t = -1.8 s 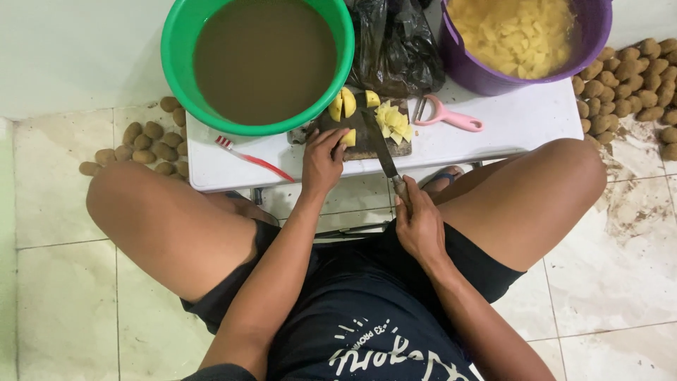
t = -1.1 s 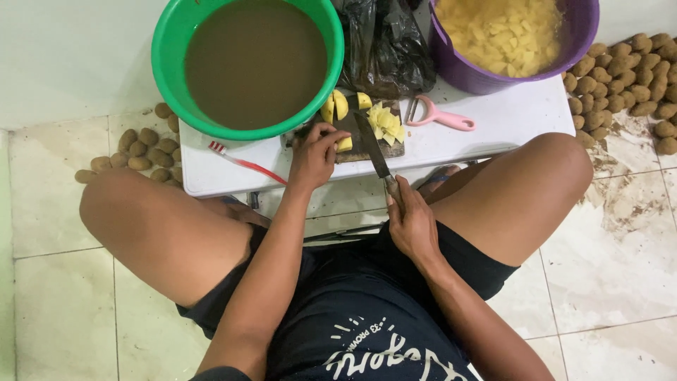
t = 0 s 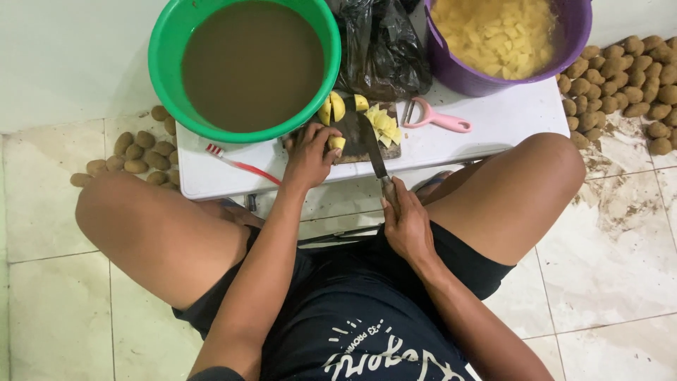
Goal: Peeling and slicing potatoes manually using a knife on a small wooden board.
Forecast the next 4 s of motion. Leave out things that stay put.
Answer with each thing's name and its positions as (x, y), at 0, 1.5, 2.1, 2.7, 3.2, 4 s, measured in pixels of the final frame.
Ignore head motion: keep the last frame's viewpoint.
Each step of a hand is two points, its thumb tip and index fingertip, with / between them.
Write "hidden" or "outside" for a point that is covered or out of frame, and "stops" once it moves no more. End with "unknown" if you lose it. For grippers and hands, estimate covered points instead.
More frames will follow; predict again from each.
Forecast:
kitchen knife: (379, 166) (375, 168) (376, 168) (367, 174) (364, 175) (360, 176)
right hand: (386, 202)/(395, 176) (383, 202)/(391, 177) (382, 202)/(390, 178) (378, 209)/(383, 182) (374, 217)/(379, 190) (369, 216)/(373, 189)

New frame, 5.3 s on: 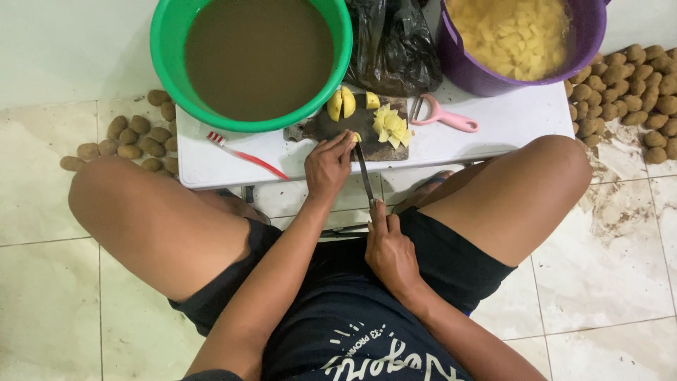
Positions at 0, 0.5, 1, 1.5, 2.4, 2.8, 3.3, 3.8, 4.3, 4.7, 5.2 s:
kitchen knife: (366, 182) (364, 179) (372, 175) (375, 175) (371, 172) (371, 173) (363, 169) (372, 172) (369, 174) (366, 171) (363, 174)
left hand: (352, 142)/(353, 131) (350, 141)/(351, 128) (349, 146)/(352, 133) (369, 152)/(372, 131) (350, 140)/(353, 132) stops
right hand: (371, 226)/(379, 199) (366, 216)/(376, 190) (387, 217)/(388, 191) (387, 214)/(387, 188) (377, 211)/(381, 182) (377, 213)/(379, 185) (370, 205)/(369, 176) (379, 215)/(381, 185) (376, 217)/(377, 188) (372, 211)/(373, 182) (370, 214)/(371, 188)

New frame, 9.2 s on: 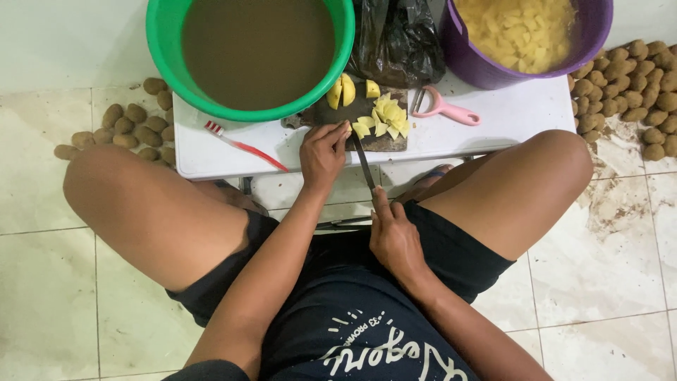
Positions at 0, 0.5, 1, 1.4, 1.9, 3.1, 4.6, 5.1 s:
right hand: (374, 216)/(376, 187) (378, 211)/(381, 180) (375, 213)/(377, 183) (369, 200)/(370, 171) (375, 216)/(377, 189) (364, 207)/(366, 180) (375, 211)/(376, 182) (366, 208)/(367, 180)

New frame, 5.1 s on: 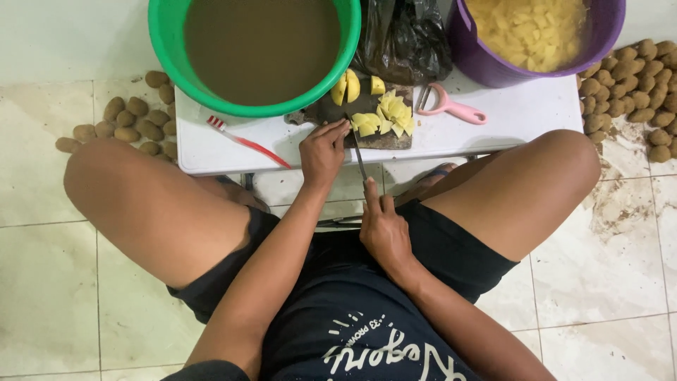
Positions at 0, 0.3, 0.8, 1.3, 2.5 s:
right hand: (368, 206)/(369, 178) (379, 214)/(381, 186) (380, 212)/(382, 181) (372, 203)/(374, 174) (378, 214)/(382, 185)

